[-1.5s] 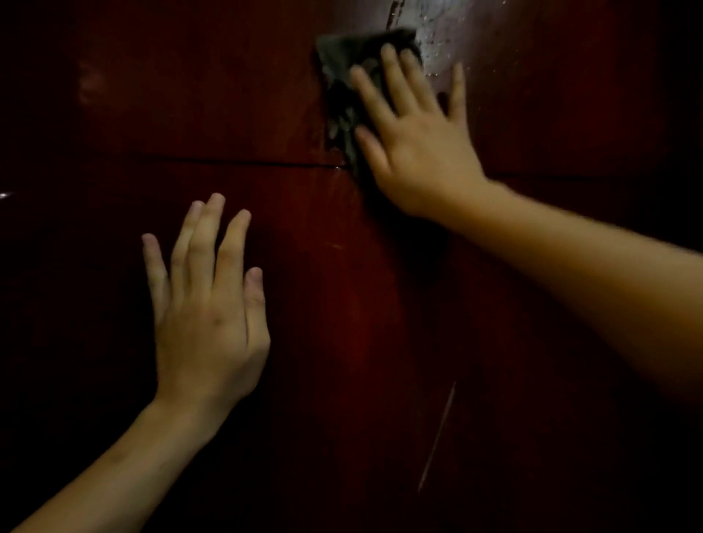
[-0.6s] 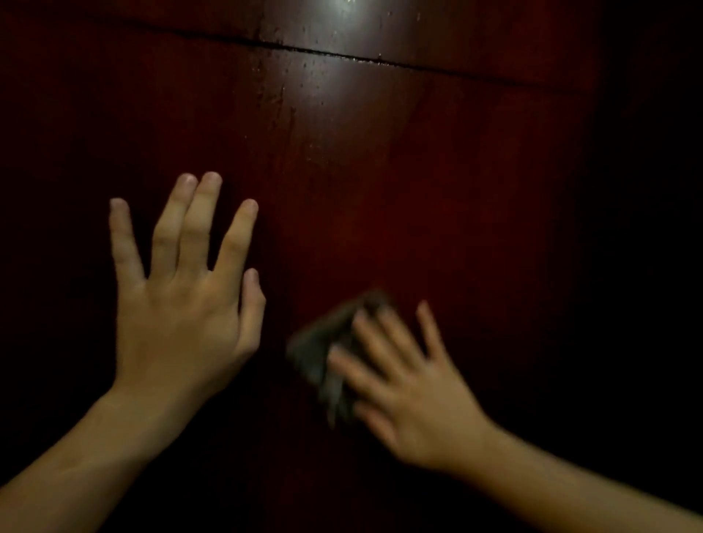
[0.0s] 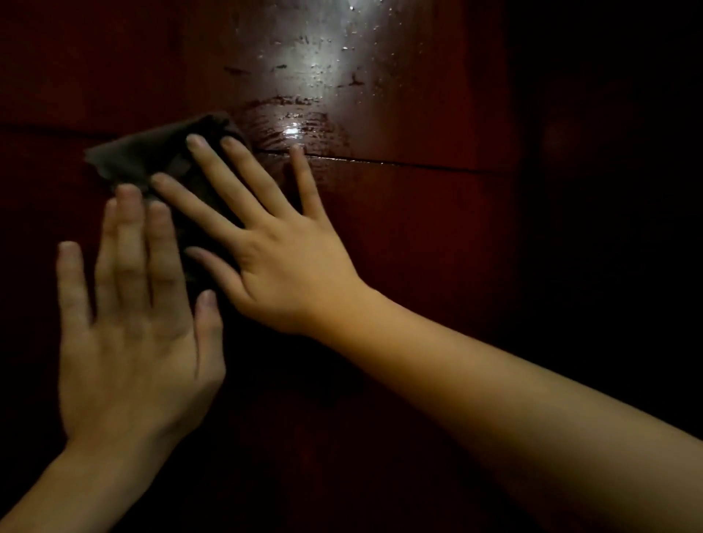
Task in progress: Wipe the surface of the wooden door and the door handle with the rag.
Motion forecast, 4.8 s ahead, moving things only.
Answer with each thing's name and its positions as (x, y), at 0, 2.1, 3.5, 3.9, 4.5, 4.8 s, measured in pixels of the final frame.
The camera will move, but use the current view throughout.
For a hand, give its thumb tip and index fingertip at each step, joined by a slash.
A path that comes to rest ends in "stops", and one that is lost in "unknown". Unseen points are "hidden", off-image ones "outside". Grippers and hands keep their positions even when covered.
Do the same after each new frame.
dark gray rag: (170, 176) hidden outside outside outside outside

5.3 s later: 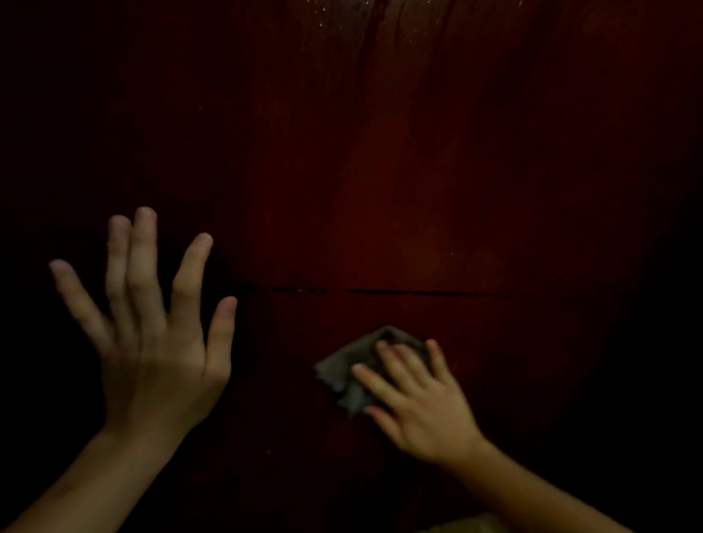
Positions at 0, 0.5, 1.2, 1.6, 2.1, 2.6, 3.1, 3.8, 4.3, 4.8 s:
dark gray rag: (368, 366) (270, 360) (262, 302) (138, 360) (238, 214) (169, 158) outside outside (320, 294) (364, 491)
left hand: (221, 290)/(189, 230) (224, 290)/(194, 231) (35, 304)/(17, 241) outside outside outside outside (83, 388)/(59, 338) (221, 396)/(219, 353) (273, 398)/(278, 356)
right hand: (371, 402)/(361, 355) (250, 415)/(232, 357) (256, 353)/(253, 284) (139, 410)/(90, 356) (237, 283)/(218, 199) (175, 205)/(190, 114) outside outside (327, 335)/(315, 284) (397, 503)/(353, 495)

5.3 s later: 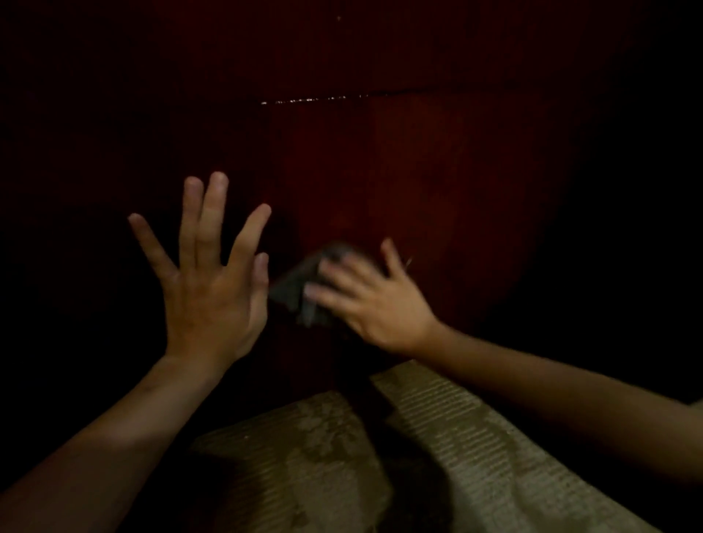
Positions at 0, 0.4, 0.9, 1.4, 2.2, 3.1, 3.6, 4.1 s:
dark gray rag: (321, 286) (393, 300) (375, 304) (448, 201) (443, 334) (485, 312) outside (365, 91)
left hand: (251, 244)/(250, 198) (349, 243)/(355, 198) (350, 235)/(361, 191) (356, 235)/(373, 187) (392, 241)/(404, 187) (448, 231)/(486, 185) (441, 163)/(458, 98) (348, 91)/outside
right hand: (345, 305)/(312, 279) (412, 316)/(390, 291) (394, 325)/(365, 302) (445, 222)/(447, 176) (445, 355)/(440, 327) (481, 314)/(485, 309) (573, 28)/outside (373, 157)/(377, 64)

